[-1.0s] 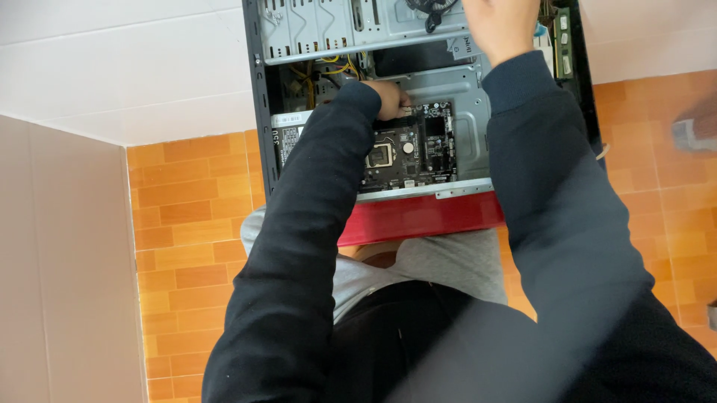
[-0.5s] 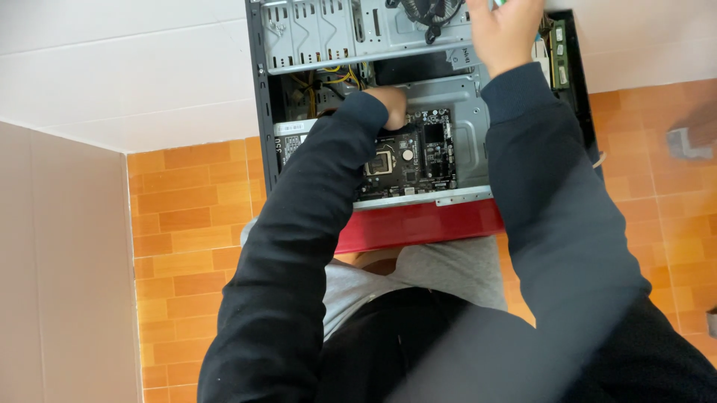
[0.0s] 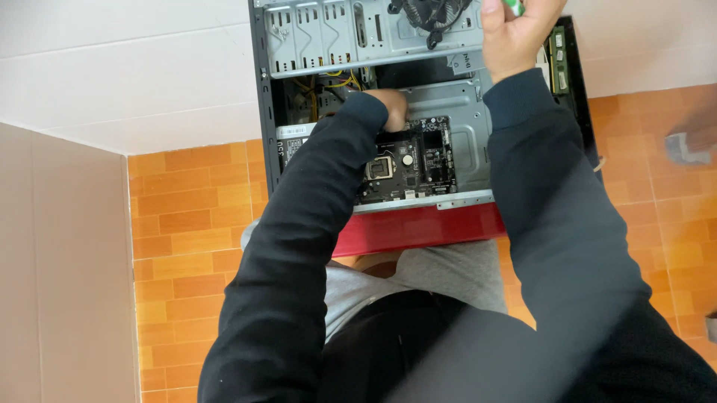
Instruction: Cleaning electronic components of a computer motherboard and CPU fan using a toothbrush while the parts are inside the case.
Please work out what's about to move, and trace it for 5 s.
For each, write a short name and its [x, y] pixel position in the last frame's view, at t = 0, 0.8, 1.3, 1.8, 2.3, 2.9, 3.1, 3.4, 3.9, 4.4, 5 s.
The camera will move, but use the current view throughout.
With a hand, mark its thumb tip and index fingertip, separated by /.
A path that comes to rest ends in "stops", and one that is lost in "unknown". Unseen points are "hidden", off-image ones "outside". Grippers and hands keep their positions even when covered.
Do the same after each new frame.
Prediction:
green and white toothbrush: [514, 6] outside outside outside outside outside outside outside outside outside outside
black CPU fan with blue label: [432, 11] [432, 11] [426, 1] outside [394, 9] [390, 3] stops
left hand: [390, 125]/[389, 121] [448, 92]/[433, 97] [443, 45]/outside [405, 29]/outside [381, 49]/outside [398, 34]/outside [400, 41]/outside [398, 40]/outside [397, 41]/outside [396, 39]/[365, 13] [395, 38]/[367, 22]

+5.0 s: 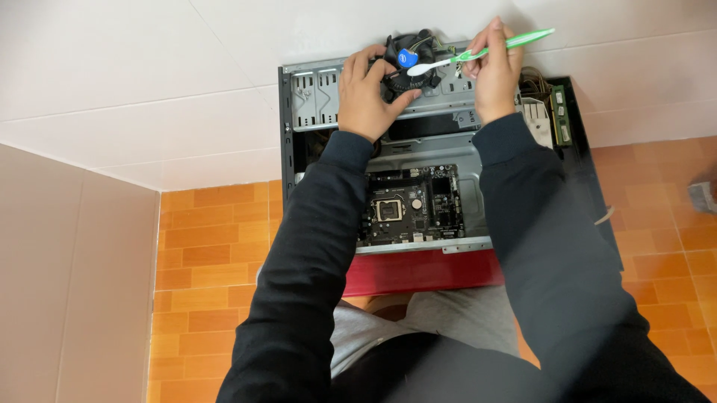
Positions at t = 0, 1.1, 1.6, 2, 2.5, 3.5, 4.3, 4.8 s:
left hand: [416, 93]/[391, 79] [414, 94]/[392, 69] [415, 94]/[395, 77] [415, 95]/[392, 54] [415, 95]/[394, 49] [414, 96]/[400, 52] stops

